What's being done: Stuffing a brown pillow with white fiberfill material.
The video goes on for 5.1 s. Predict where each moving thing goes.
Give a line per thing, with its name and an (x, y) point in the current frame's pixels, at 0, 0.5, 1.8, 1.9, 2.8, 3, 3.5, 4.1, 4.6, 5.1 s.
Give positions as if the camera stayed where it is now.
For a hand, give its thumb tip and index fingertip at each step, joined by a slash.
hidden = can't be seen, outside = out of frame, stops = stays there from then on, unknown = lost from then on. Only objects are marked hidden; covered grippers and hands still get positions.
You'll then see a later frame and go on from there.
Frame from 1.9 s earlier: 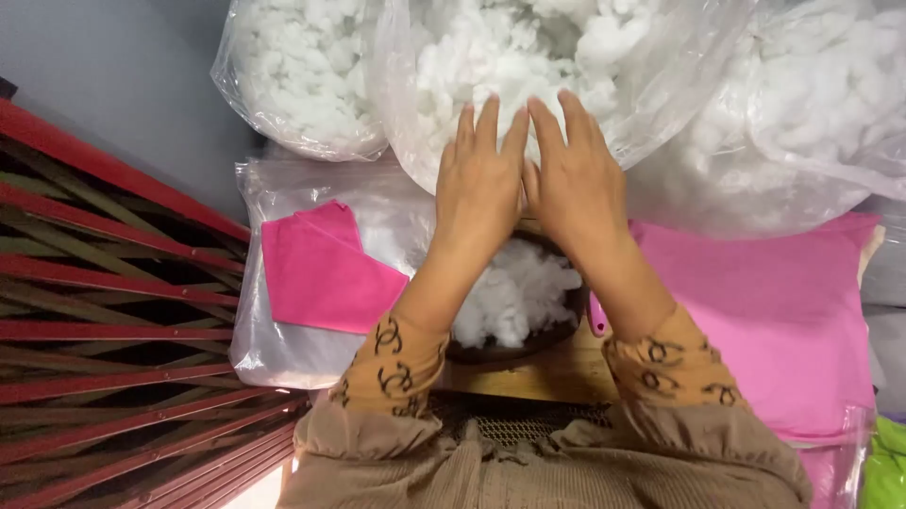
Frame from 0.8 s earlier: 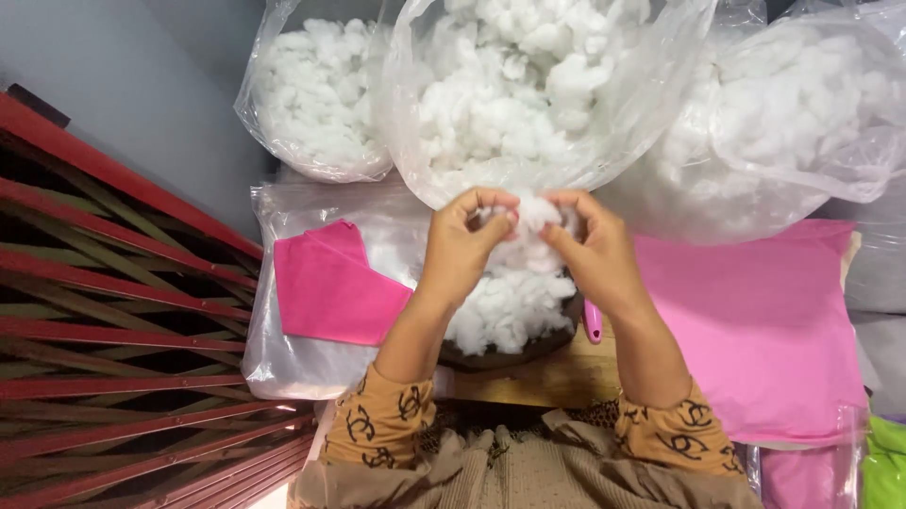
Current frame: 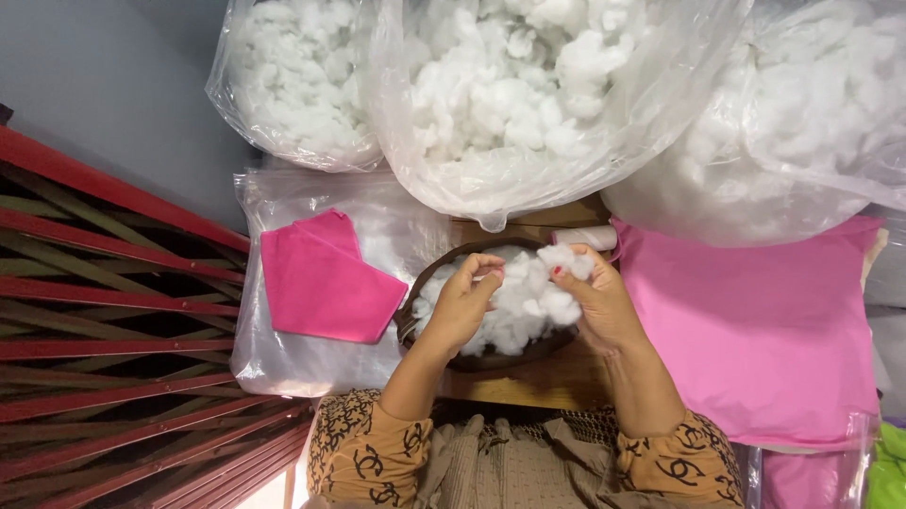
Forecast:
white fiberfill clump: (552, 269) (506, 272) (512, 292) (538, 290) (511, 275) (547, 253) (491, 277) hidden hidden hidden
left hand: (499, 277)/(503, 266) (498, 268)/(499, 260) (488, 300)/(498, 279) (478, 294)/(487, 281) (471, 291)/(467, 246) (462, 284)/(460, 240) (479, 284)/(480, 259) (471, 332)/(465, 293) (461, 298)/(461, 291) (494, 291)/(494, 258)
right hand: (550, 268)/(556, 253) (512, 291)/(512, 275) (515, 301)/(510, 293) (532, 295)/(527, 287) (531, 286)/(523, 268) (554, 279)/(552, 251) (518, 291)/(510, 274) (480, 319)/(475, 288) (522, 295)/(504, 279) (561, 306)/(567, 292)

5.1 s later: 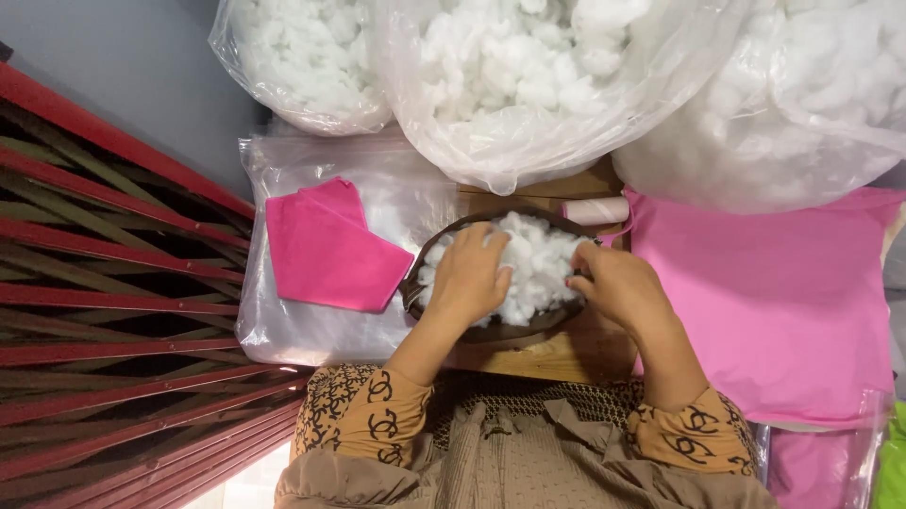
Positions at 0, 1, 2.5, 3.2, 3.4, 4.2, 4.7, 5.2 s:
white fiberfill clump: hidden hidden hidden outside outside (506, 266) (514, 277) (509, 281)
left hand: (506, 269)/(507, 235) (471, 261)/(481, 229) (516, 210)/(519, 165) (480, 2)/outside outside (495, 283)/(500, 268) (505, 296)/(506, 277) (496, 292)/(497, 273)
right hand: (574, 285)/(580, 271) (535, 256)/(524, 236) (527, 204)/(524, 156) (544, 10)/outside outside (521, 289)/(516, 273) (510, 288)/(505, 257) (500, 301)/(497, 258)

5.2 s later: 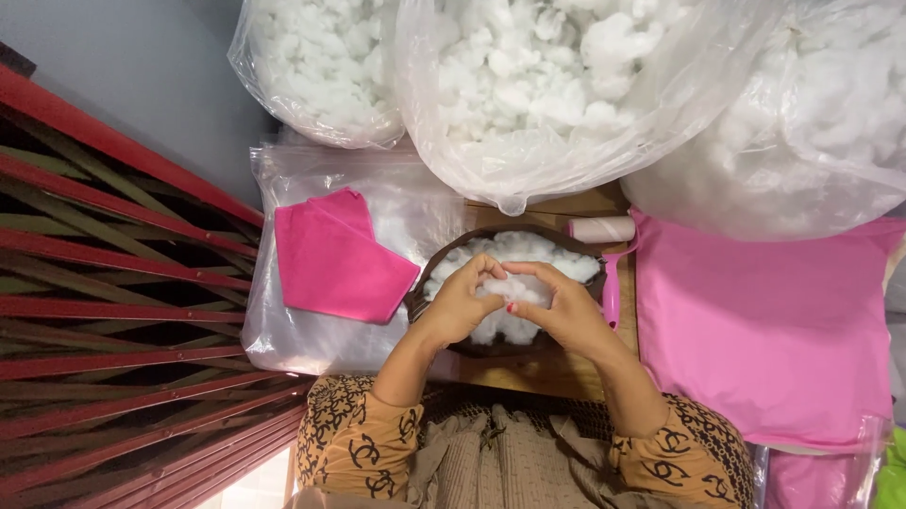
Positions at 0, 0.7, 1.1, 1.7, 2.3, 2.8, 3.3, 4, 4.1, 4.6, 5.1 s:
white fiberfill clump: (515, 290) (517, 274) (563, 271) hidden hidden hidden hidden hidden hidden hidden hidden
left hand: (502, 299)/(504, 280) (493, 275)/(483, 271) (470, 264)/(471, 253) (473, 291)/(486, 278) (488, 289)/(500, 277) (501, 323)/(494, 284) (522, 272)/(513, 246) (526, 269)/(515, 249) (514, 256)/(512, 258) (513, 264)/(509, 267) (498, 276)/(502, 255)
right hand: (506, 309)/(504, 267) (512, 303)/(522, 255) (550, 290)/(559, 274) (528, 301)/(503, 271) (533, 286)/(529, 280) (531, 315)/(510, 277) (585, 274)/(569, 222) (535, 291)/(529, 241) (546, 289)/(537, 239) (556, 269)/(540, 231) (574, 255)/(571, 238)

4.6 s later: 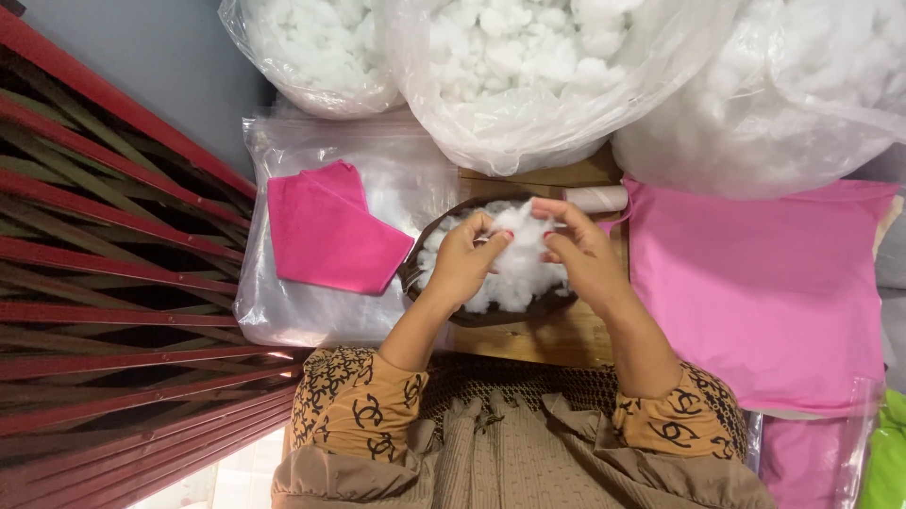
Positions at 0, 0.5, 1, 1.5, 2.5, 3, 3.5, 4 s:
left hand: (507, 237)/(503, 240) (493, 249)/(497, 229) (495, 231)/(492, 224) (485, 255)/(487, 216) (532, 273)/(519, 227) (521, 277)/(505, 236) (511, 264)/(488, 226) (502, 252)/(494, 219)
right hand: (549, 239)/(534, 202) (567, 224)/(564, 208) (527, 250)/(525, 236) (499, 251)/(499, 216) (558, 275)/(556, 236) (579, 285)/(583, 253) (551, 266)/(550, 255) (518, 255)/(521, 227)

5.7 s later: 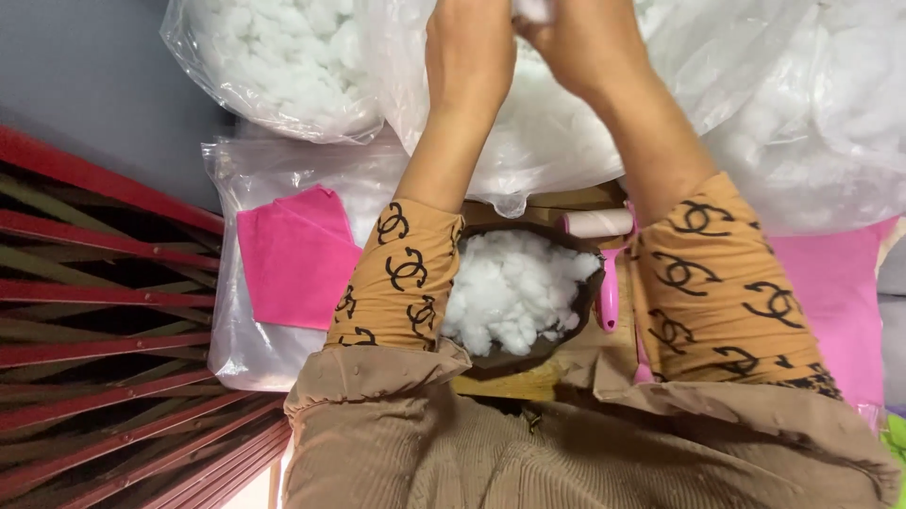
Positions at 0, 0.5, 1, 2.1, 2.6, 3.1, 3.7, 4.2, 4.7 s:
white fiberfill clump: (531, 10) (598, 125) (500, 293) (515, 267) (535, 262) hidden hidden hidden hidden
left hand: (500, 1)/(500, 1) (538, 113)/(551, 99) (493, 286)/(498, 277) (478, 278)/(481, 280) (466, 271)/(476, 268) (476, 325)/(474, 283) (467, 315)/(474, 285) (532, 330)/(533, 272) (526, 317)/(511, 281)
right hand: (510, 43)/outside (581, 152)/(586, 117) (487, 318)/(491, 276) (518, 269)/(523, 261) (525, 269)/(533, 262) (506, 297)/(500, 284) (505, 283)/(498, 280) (562, 267)/(565, 258) (553, 292)/(562, 287)

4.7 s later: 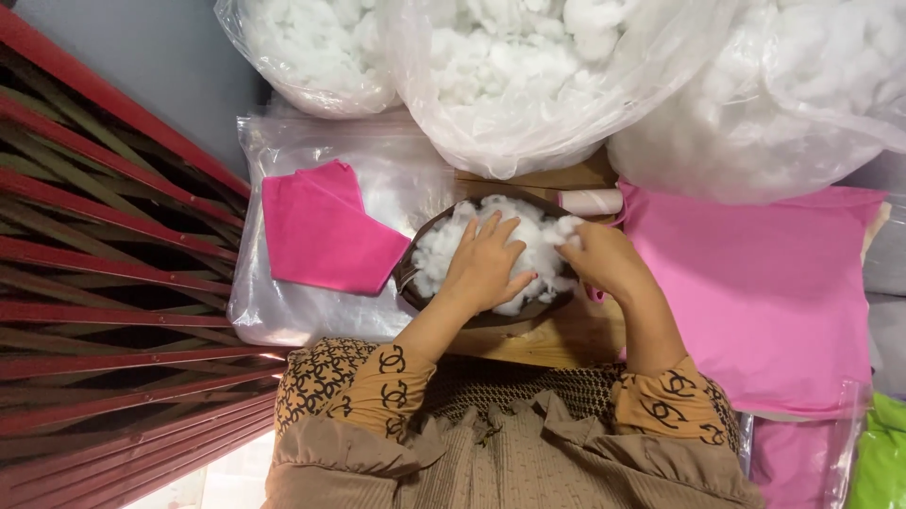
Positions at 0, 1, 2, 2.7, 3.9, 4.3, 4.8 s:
left hand: (532, 276)/(519, 240) (491, 297)/(492, 224) (486, 257)/(497, 234) (491, 223)/(489, 213) (507, 225)/(502, 211) (511, 265)/(506, 225) (556, 305)/(555, 274)
right hand: (560, 252)/(570, 248) (531, 246)/(521, 220) (552, 221)/(551, 209) (574, 213)/(575, 198) (558, 227)/(564, 213) (553, 248)/(540, 233) (572, 283)/(578, 269)

